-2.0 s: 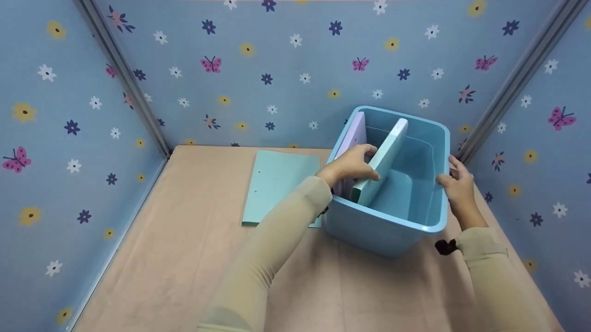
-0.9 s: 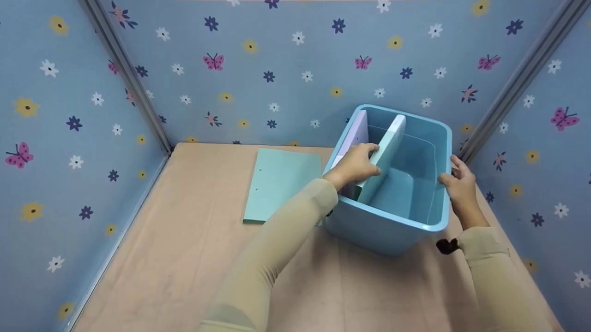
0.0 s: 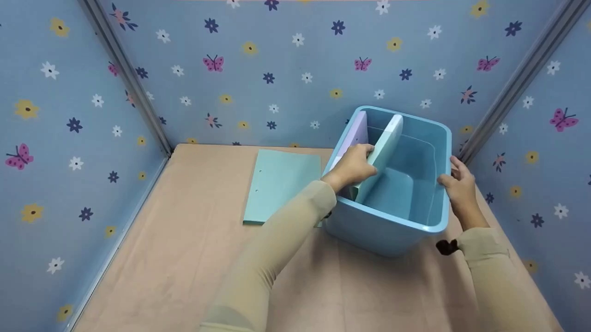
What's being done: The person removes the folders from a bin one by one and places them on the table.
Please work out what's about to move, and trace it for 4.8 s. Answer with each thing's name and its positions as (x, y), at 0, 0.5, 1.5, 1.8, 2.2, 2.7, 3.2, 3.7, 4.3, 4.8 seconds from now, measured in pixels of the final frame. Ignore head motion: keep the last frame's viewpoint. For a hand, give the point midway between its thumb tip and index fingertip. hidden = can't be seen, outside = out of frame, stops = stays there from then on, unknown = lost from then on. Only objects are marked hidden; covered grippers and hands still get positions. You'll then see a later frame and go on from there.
mint green folder with white label: (380, 158) (381, 157) (380, 139) (373, 135) (366, 133) (359, 132) (352, 129) (343, 125) (328, 121) (317, 117)
left hand: (367, 155) (367, 155) (354, 127) (343, 122) (333, 122) (321, 120) (311, 121) (300, 116) (282, 113) (271, 112)

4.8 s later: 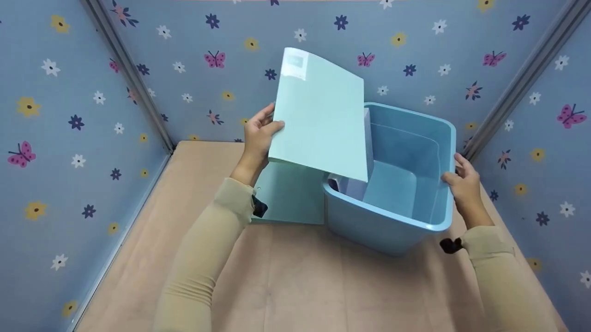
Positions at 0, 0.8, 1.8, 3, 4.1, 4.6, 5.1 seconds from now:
mint green folder with white label: (319, 114) (299, 115) (277, 116) (259, 132) (235, 141) (223, 144) (211, 152)
left hand: (273, 109) (250, 112) (227, 114) (214, 126) (190, 134) (178, 134) (167, 139)

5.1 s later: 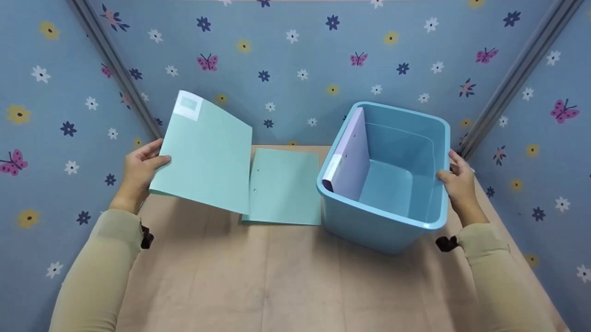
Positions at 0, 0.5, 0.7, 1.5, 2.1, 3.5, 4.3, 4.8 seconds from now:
mint green folder with white label: (205, 155) (199, 167) (198, 171) (204, 179) (204, 183) (203, 193) (204, 197) (205, 197)
left hand: (160, 144) (158, 154) (157, 158) (167, 166) (168, 169) (163, 196) (164, 205) (164, 205)

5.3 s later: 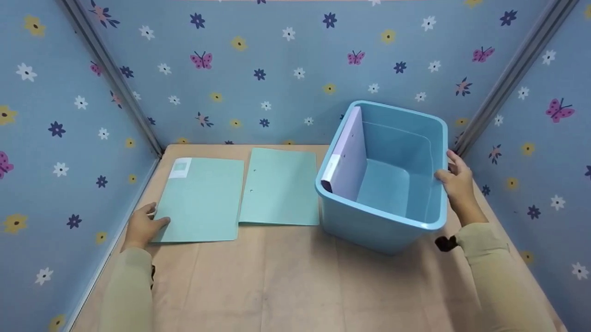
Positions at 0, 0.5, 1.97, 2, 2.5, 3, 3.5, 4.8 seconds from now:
left hand: (156, 207) (159, 196) (191, 182) (192, 182) (202, 177) (212, 172) (227, 165) (267, 153)

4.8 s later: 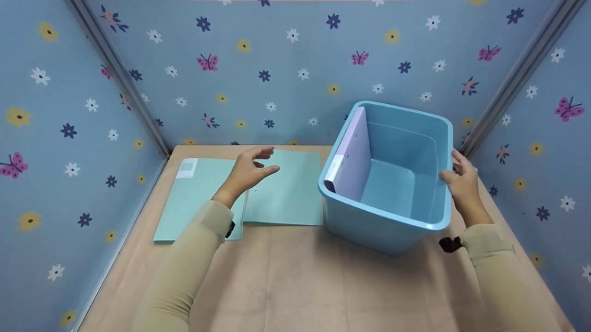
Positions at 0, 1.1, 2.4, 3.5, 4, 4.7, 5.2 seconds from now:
lavender folder: (351, 155) (351, 155) (351, 155) (357, 154) (364, 153) stops
left hand: (270, 153) (301, 148) (333, 146) (349, 149) (358, 148) stops

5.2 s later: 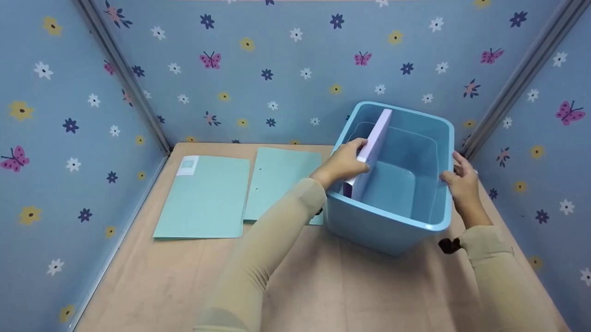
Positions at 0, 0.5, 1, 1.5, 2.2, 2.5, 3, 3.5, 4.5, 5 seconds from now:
lavender folder: (369, 155) (366, 155) (367, 154) (371, 153) (370, 144) (368, 138) (365, 133) (356, 124) (338, 118) (327, 116)
left hand: (361, 149) (353, 147) (353, 148) (353, 147) (344, 135) (339, 129) (332, 123) (317, 117) (293, 112) (282, 112)

